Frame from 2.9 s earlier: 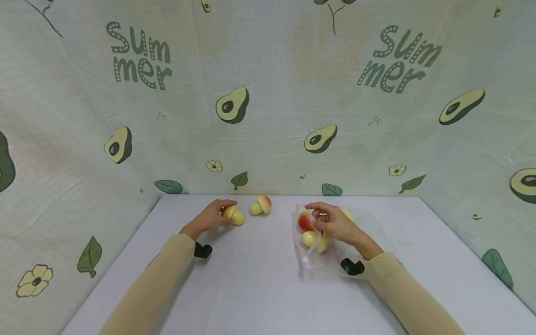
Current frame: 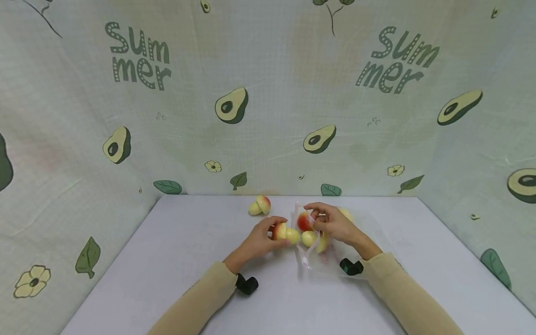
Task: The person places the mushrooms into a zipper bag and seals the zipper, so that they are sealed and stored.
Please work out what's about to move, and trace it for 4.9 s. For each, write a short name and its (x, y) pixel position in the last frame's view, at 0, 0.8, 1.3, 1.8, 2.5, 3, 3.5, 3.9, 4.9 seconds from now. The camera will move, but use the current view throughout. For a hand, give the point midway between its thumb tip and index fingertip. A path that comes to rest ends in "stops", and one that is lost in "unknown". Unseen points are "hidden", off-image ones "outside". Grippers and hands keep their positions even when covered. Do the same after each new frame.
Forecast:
yellow toy mushroom with red cap: (286, 234) (289, 233) (294, 234) (299, 235) (300, 236) (301, 235) (303, 235) (303, 236) (309, 240)
left hand: (289, 234) (293, 234) (299, 234) (304, 235) (304, 236) (303, 233) (302, 234) (302, 235) (306, 241)

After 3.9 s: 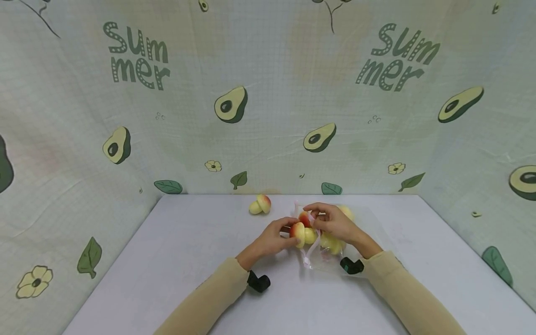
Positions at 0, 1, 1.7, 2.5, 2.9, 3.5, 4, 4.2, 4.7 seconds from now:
left hand: (302, 234) (306, 240) (308, 239) (307, 240) (301, 237) (272, 212) (261, 203) stops

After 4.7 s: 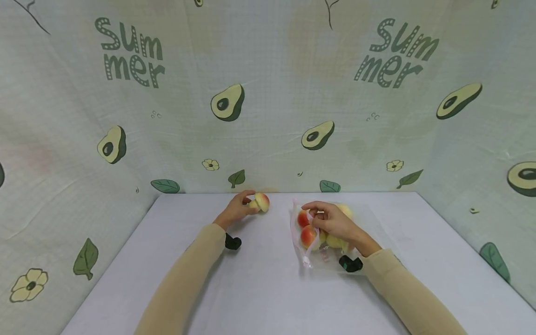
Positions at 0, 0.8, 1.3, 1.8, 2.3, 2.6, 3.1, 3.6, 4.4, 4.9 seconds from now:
yellow toy mushroom with red cap: (260, 203) (264, 204) (267, 209) (271, 214) (279, 221) (283, 225) (287, 229) (289, 231) (302, 235) (305, 237)
left hand: (257, 202) (260, 205) (265, 209) (269, 214) (275, 223) (279, 228) (284, 232) (286, 233) (300, 238) (304, 240)

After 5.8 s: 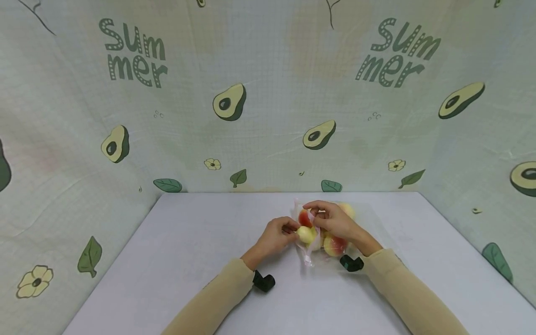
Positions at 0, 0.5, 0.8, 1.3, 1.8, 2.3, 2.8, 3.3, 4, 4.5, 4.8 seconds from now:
yellow toy mushroom with red cap: (310, 237) (317, 238) (316, 237) (316, 236) (319, 236) (320, 238) (322, 234) stops
left hand: (301, 235) (306, 238) (307, 238) (306, 237) (308, 238) (308, 239) (301, 242) (300, 246) (302, 252) (304, 256) (304, 258)
right hand: (311, 217) (312, 217) (311, 217) (311, 217) (311, 217) (311, 217) (311, 218) (309, 218) (309, 217) (319, 229) (326, 240)

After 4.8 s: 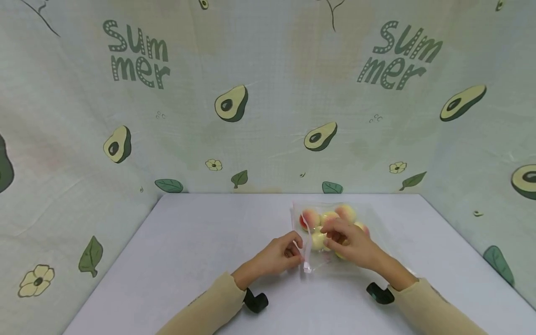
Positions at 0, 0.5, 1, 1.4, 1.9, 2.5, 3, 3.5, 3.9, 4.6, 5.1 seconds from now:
left hand: (305, 260) (308, 265) (309, 270) (309, 276) (310, 269) (319, 258) (322, 253) (323, 252) (325, 253) (324, 250) (321, 245)
right hand: (327, 242) (325, 256) (324, 264) (324, 267) (322, 268) (326, 266) (329, 259) (330, 257) (328, 256) (332, 252) (334, 248)

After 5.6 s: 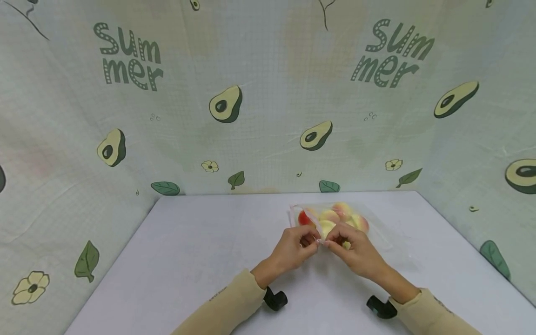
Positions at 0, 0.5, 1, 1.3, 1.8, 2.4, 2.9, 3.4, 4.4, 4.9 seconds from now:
left hand: (321, 246) (319, 246) (317, 243) (315, 241) (310, 237) (306, 233) (304, 229) (304, 226) (300, 220) (297, 215)

